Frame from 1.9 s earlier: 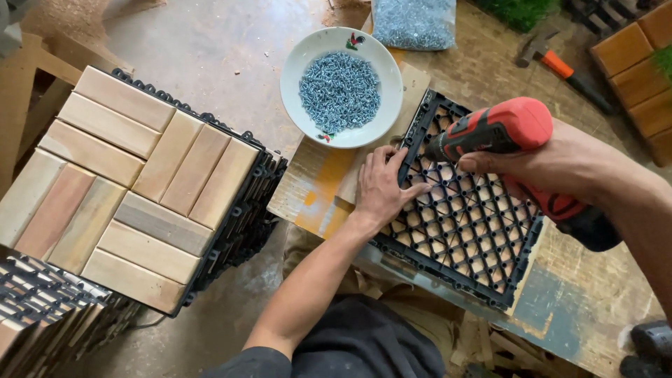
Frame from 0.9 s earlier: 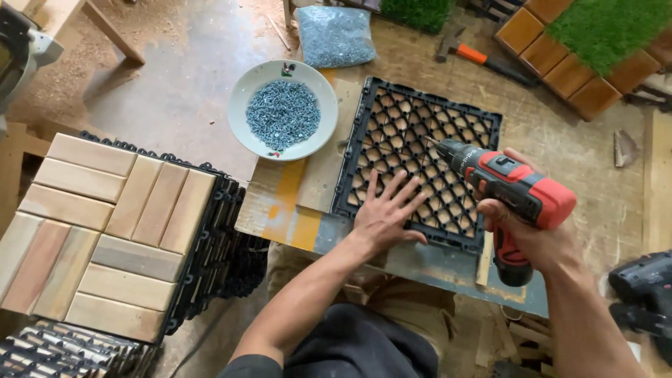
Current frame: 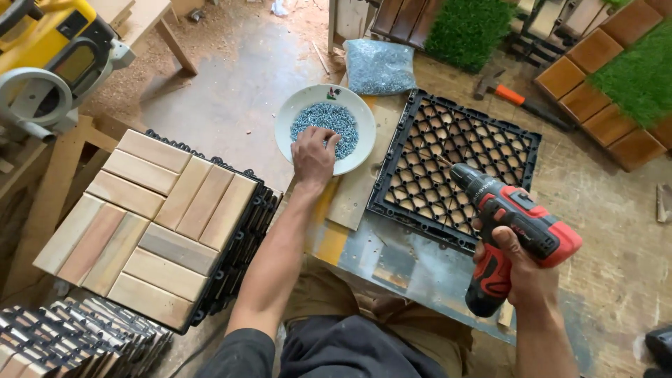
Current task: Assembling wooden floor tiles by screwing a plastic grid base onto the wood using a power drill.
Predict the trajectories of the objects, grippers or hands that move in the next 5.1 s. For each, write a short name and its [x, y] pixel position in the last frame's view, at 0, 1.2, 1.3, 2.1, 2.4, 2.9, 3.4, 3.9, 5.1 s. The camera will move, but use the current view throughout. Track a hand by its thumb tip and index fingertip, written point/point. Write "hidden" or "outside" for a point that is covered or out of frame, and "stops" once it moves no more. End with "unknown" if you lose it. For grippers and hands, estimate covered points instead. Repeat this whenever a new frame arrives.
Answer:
red and black cordless drill: [517, 220] [494, 228] [494, 180] [449, 116] [432, 135] [483, 204] [483, 232] [483, 235] [433, 134]
left hand: [339, 136]/[334, 136] [398, 174]/[404, 190] [403, 177]/[398, 171] [378, 155]/[372, 152] [350, 140]/[342, 135] [360, 139]/[359, 131] [387, 167]/[398, 167] [395, 176]/[407, 192] [392, 194]/[380, 178]
right hand: [499, 229]/[498, 203] [470, 250]/[484, 189] [471, 200]/[478, 164] [422, 145]/[423, 136] [408, 167]/[406, 136] [457, 219]/[464, 197] [460, 242]/[458, 229] [458, 265]/[472, 203] [416, 171]/[402, 152]

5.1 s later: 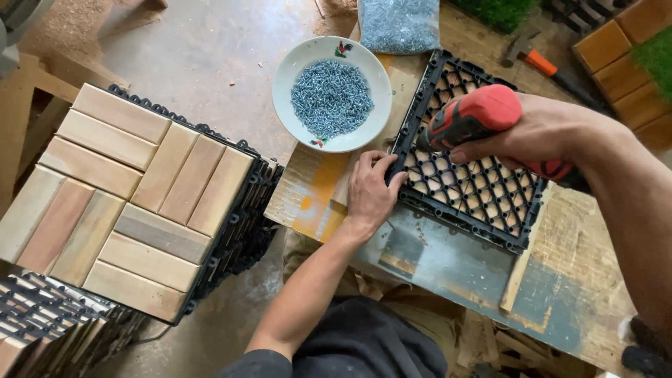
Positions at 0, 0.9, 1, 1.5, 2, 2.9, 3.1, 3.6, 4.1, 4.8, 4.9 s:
red and black cordless drill: [478, 118] [552, 250] [553, 259] [558, 282] [557, 287] [560, 181] [559, 166] [547, 192] [564, 256] [550, 272] [545, 271]
left hand: [406, 175]/[393, 155] [345, 100]/[339, 103] [353, 101]/[345, 110] [450, 185]/[454, 178] [446, 200]/[454, 198] [464, 202]/[449, 144] [465, 203]/[448, 144] [360, 113]/[350, 97] [342, 94]/[340, 85] [455, 163]/[461, 168] [454, 162]/[457, 168]
right hand: [452, 162]/[433, 135] [526, 262]/[525, 247] [528, 269]/[522, 259] [529, 291]/[511, 272] [528, 300]/[551, 242] [522, 207]/[516, 171] [520, 197]/[521, 182] [519, 224]/[518, 163] [536, 263]/[533, 258] [524, 285]/[548, 231] [519, 283]/[542, 233]

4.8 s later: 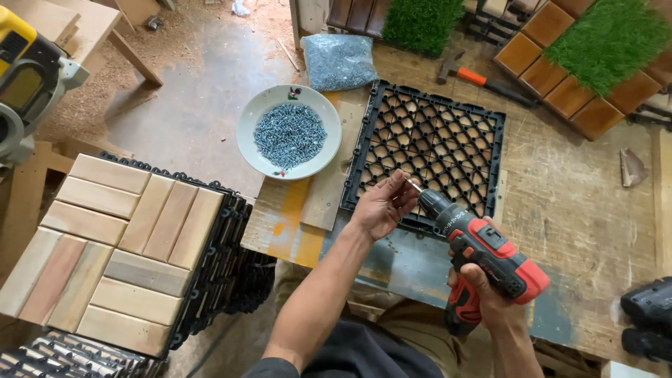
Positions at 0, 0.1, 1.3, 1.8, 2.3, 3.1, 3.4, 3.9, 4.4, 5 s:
red and black cordless drill: [489, 254] [488, 254] [512, 190] [472, 130] [451, 122] [507, 222] [506, 243] [504, 246] [497, 252] [502, 103]
left hand: [400, 174]/[407, 177] [399, 172]/[404, 177] [396, 162]/[391, 156] [423, 189]/[391, 142] [422, 189]/[390, 142] [297, 133]/[297, 133] [386, 161]/[389, 153] [412, 166]/[420, 174] [420, 170]/[425, 175] [437, 168]/[405, 122]
right hand: [465, 268]/[485, 218] [464, 269]/[483, 221] [488, 208]/[492, 184] [440, 155]/[443, 143] [429, 157]/[420, 142] [485, 232]/[486, 221] [484, 256]/[486, 244] [479, 258]/[477, 244] [472, 275]/[496, 216] [471, 120]/[479, 118]

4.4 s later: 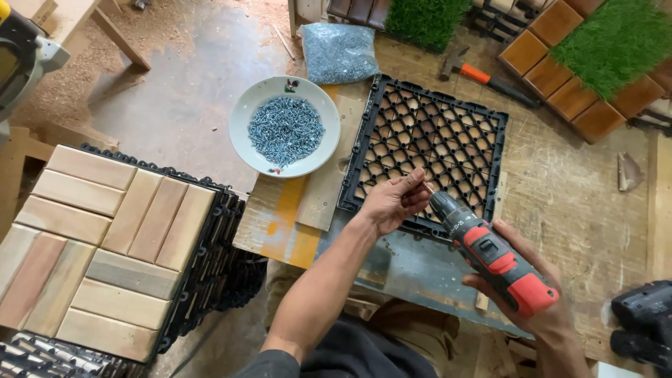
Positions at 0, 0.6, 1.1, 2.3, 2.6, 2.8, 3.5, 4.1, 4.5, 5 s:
red and black cordless drill: [498, 262] [511, 109] [511, 93] [518, 110] [519, 112] [517, 114] [495, 91] [478, 97] [530, 132] [476, 201]
left hand: [420, 173]/[425, 178] [437, 169]/[406, 120] [436, 170]/[406, 120] [438, 137]/[434, 131] [439, 138]/[433, 131] [439, 141]/[433, 134] [443, 166]/[400, 109] [438, 161]/[403, 113] [312, 132]/[295, 120] [306, 134]/[302, 131]
right hand: [471, 285]/[499, 226] [478, 125]/[486, 122] [478, 112]/[486, 114] [482, 126]/[482, 115] [485, 128]/[487, 117] [479, 132]/[482, 121] [462, 118]/[466, 115] [451, 128]/[446, 118] [498, 170]/[510, 134] [464, 216]/[449, 224]

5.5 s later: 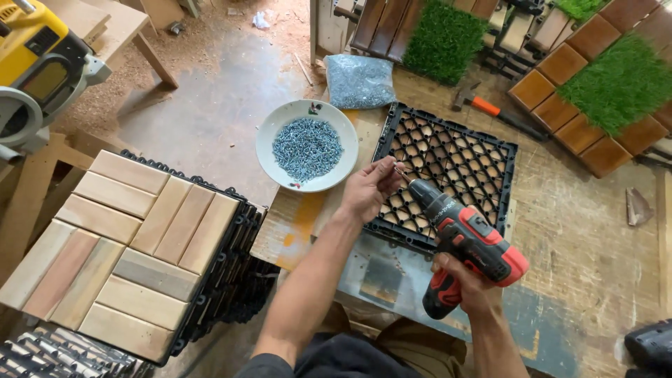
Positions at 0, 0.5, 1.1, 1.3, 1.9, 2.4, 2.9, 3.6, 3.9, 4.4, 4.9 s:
red and black cordless drill: [472, 237] [493, 250] [489, 269] [488, 269] [480, 279] [475, 281] [510, 162] [478, 116] [473, 116] [504, 181] [532, 282]
left hand: [390, 162]/[395, 162] [403, 181]/[407, 172] [408, 183]/[416, 174] [408, 184]/[415, 176] [415, 182]/[420, 174] [418, 184]/[422, 176] [431, 186]/[400, 145] [431, 185]/[403, 145] [390, 152]/[385, 136] [318, 142]/[314, 141] [445, 186]/[451, 190]
right hand: [440, 254]/[442, 237] [458, 264]/[461, 247] [462, 279]/[489, 234] [460, 279]/[489, 235] [458, 282]/[489, 249] [460, 295]/[491, 254] [484, 187]/[491, 171] [471, 153]/[469, 148] [471, 150]/[459, 131] [473, 210]/[483, 207] [493, 287]/[492, 278]

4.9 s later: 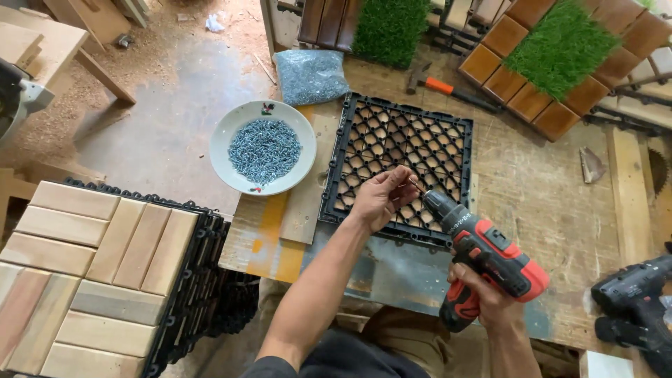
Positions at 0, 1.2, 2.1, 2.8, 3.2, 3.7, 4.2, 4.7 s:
red and black cordless drill: [491, 252] [511, 198] [465, 114] [463, 133] [496, 217] [490, 251] [496, 257] [502, 179]
left hand: [401, 170]/[409, 173] [418, 256]/[392, 229] [424, 186]/[386, 138] [288, 148]/[278, 142] [309, 142]/[306, 142] [402, 174]/[407, 179] [410, 184]/[416, 189] [426, 202]/[389, 153]
right hand: [456, 263]/[456, 254] [484, 217]/[491, 205] [458, 149]/[463, 150] [457, 170]/[444, 138] [463, 232]/[466, 222] [456, 262]/[460, 270] [470, 269]/[486, 223] [482, 206]/[477, 189]

